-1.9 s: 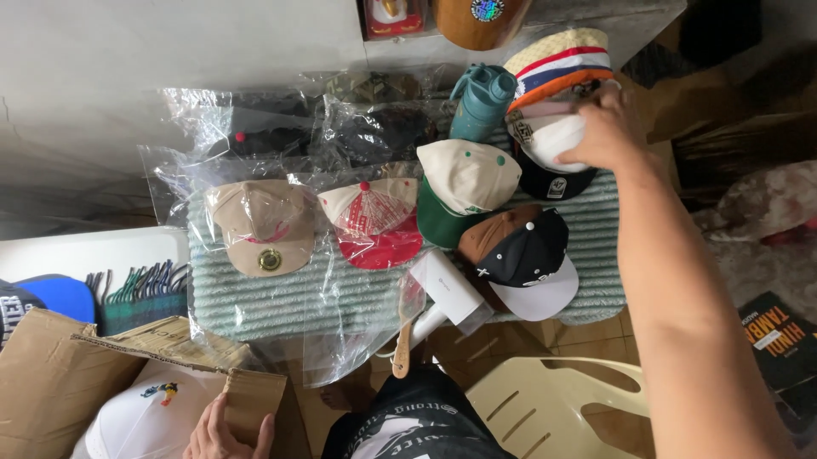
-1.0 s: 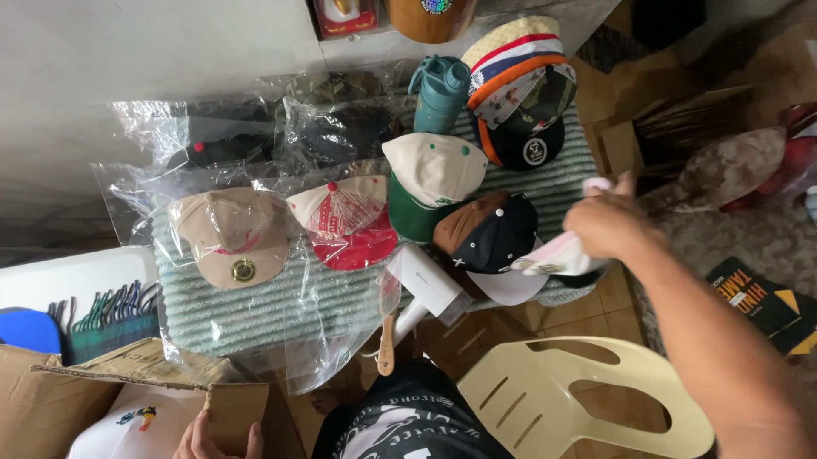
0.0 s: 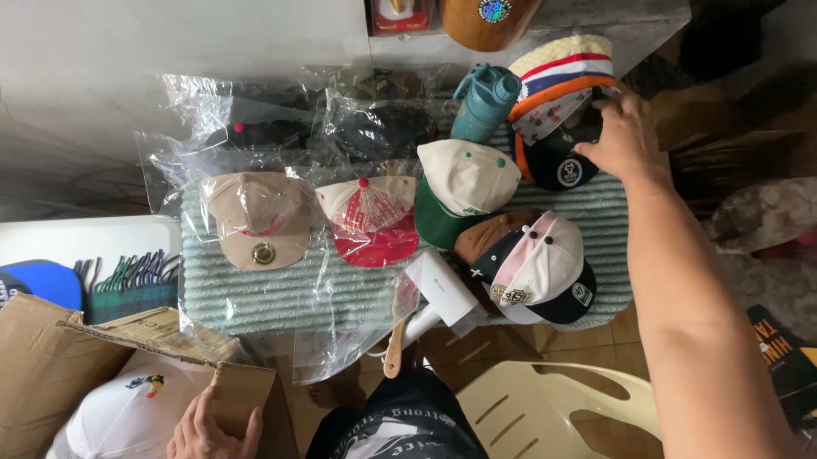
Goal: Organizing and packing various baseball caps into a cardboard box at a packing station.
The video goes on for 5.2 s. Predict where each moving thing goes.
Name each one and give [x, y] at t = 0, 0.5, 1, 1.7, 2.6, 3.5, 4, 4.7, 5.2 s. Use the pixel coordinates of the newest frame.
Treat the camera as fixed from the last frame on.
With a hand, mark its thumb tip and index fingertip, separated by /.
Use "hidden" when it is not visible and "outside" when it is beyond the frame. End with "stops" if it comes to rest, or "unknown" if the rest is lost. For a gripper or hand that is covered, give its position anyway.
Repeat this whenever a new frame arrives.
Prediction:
camouflage cap with white patterned back: [562, 138] [611, 160] [603, 274] [569, 270] [569, 270] [569, 270] hidden hidden hidden
orange NY cap: [549, 97] [549, 97] [549, 97] [549, 97] [609, 160] outside outside outside outside
row of nested assorted caps: [134, 414] [134, 414] [134, 414] [134, 414] [134, 414] [134, 414] [134, 414] [134, 414] outside
right hand: [574, 152]/[596, 108] [623, 183]/[615, 178] [609, 262]/[603, 259] [590, 157]/[586, 136] [626, 204]/[637, 201] [207, 456]/[248, 333] outside outside outside

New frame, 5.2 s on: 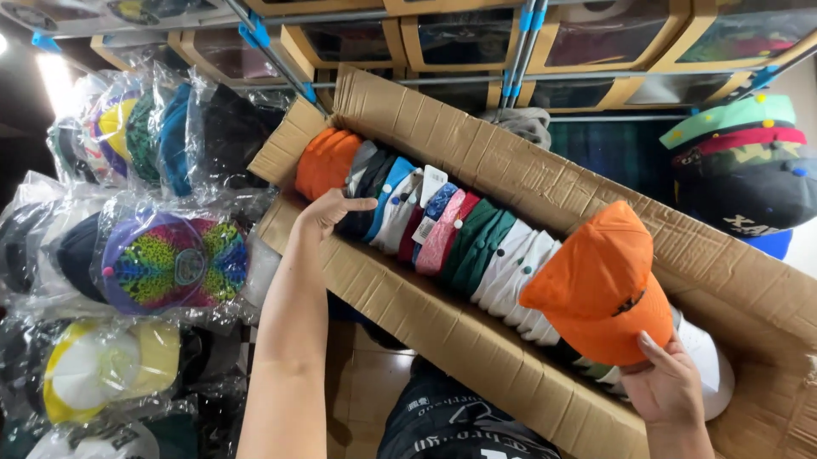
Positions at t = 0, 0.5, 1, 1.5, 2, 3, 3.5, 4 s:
orange NY cap: [603, 286] [636, 324] [579, 318] [340, 164] [336, 164] [357, 172] stops
row of nested assorted caps: [504, 261] [513, 262] [527, 267] [529, 256] [536, 261] [534, 278] [529, 272] [529, 272]
left hand: [376, 202]/[342, 193] [393, 207]/[399, 212] [423, 216]/[408, 205] [303, 197]/[297, 162] [331, 198]/[329, 179] [400, 207]/[380, 204] [421, 245]/[420, 192] [473, 263]/[473, 210]
right hand: [641, 334]/[647, 298] [620, 358]/[642, 328] [594, 352]/[608, 323] [395, 188]/[407, 162] [385, 212]/[397, 206] [410, 248]/[408, 203] [459, 309]/[477, 274] [588, 416]/[625, 396]

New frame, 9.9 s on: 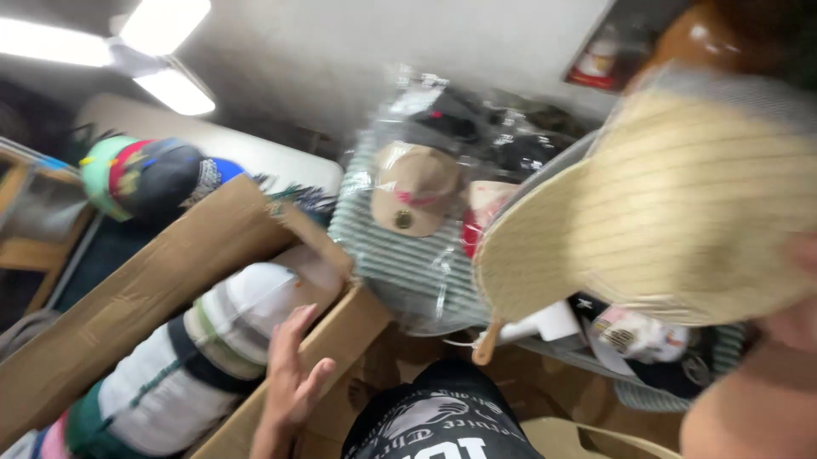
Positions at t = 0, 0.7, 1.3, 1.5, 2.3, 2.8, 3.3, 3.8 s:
beige woven NY cap: hidden [186, 324] [190, 281] [235, 222] [287, 274] [281, 297] [357, 227] [308, 279]
gray LXH cap: hidden hidden [136, 349] [151, 318] [191, 290] [204, 333] [262, 259] [239, 322]
left hand: [325, 361]/[313, 311] [26, 441]/[104, 370] [92, 430]/[114, 370] [130, 414]/[139, 350] [110, 418]/[124, 352] [242, 341]/[224, 310] [294, 304]/[280, 272] [268, 312]/[256, 278]

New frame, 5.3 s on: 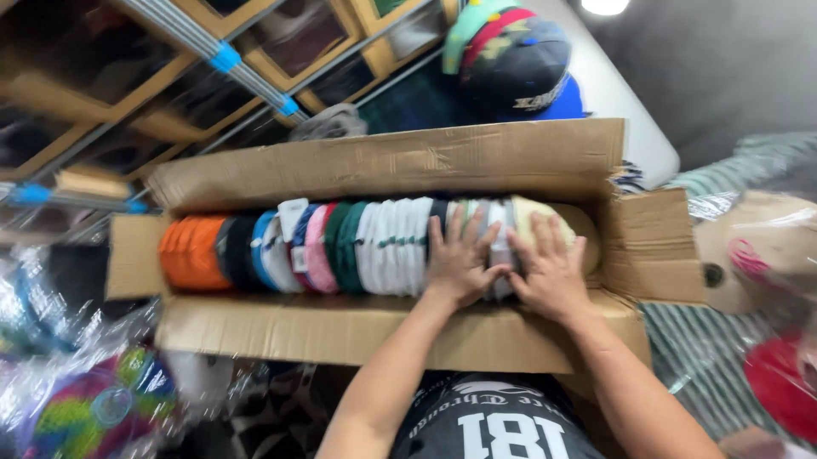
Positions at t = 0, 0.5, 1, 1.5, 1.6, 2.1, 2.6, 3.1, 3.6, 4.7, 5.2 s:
beige woven NY cap: [549, 232] [529, 234] stops
gray LXH cap: [506, 242] [488, 241] stops
left hand: [512, 271]/[499, 222] [317, 234]/[288, 228] [313, 252]/[321, 250] [304, 264]/[294, 253] [302, 265]/[293, 256] [250, 252]/[214, 245] [249, 253]/[226, 252] [244, 258]/[233, 260] [240, 250]/[232, 263] [288, 258]/[261, 253] [307, 260]/[295, 269]
right hand: [501, 272]/[508, 230] [476, 288]/[478, 221] [474, 288]/[479, 222] [464, 287]/[481, 223] [466, 278]/[494, 221] [488, 247]/[535, 216] [468, 254]/[513, 216] [463, 253]/[514, 219] [463, 253]/[514, 219] [460, 250]/[511, 218] [453, 252]/[506, 216]

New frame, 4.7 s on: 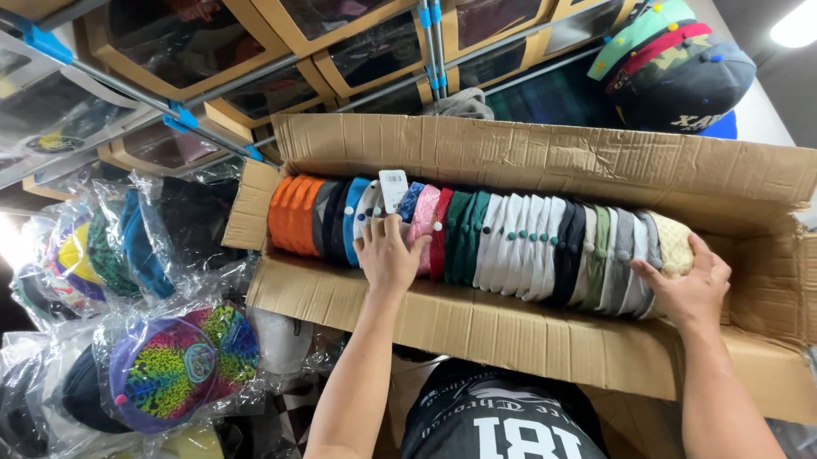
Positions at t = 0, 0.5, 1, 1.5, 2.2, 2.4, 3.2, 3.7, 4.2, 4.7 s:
left hand: [424, 234]/[396, 224] [441, 240]/[426, 247] [431, 217]/[413, 187] [448, 212]/[424, 182] [652, 379]/[679, 337] [654, 376]/[679, 335] [632, 361]/[650, 324] [624, 358]/[650, 322] [626, 357]/[648, 322] [654, 372]/[678, 338]
right hand: [635, 260]/[687, 235] [623, 260]/[680, 233] [607, 279]/[669, 239] [614, 326]/[675, 303] outside outside outside outside outside outside

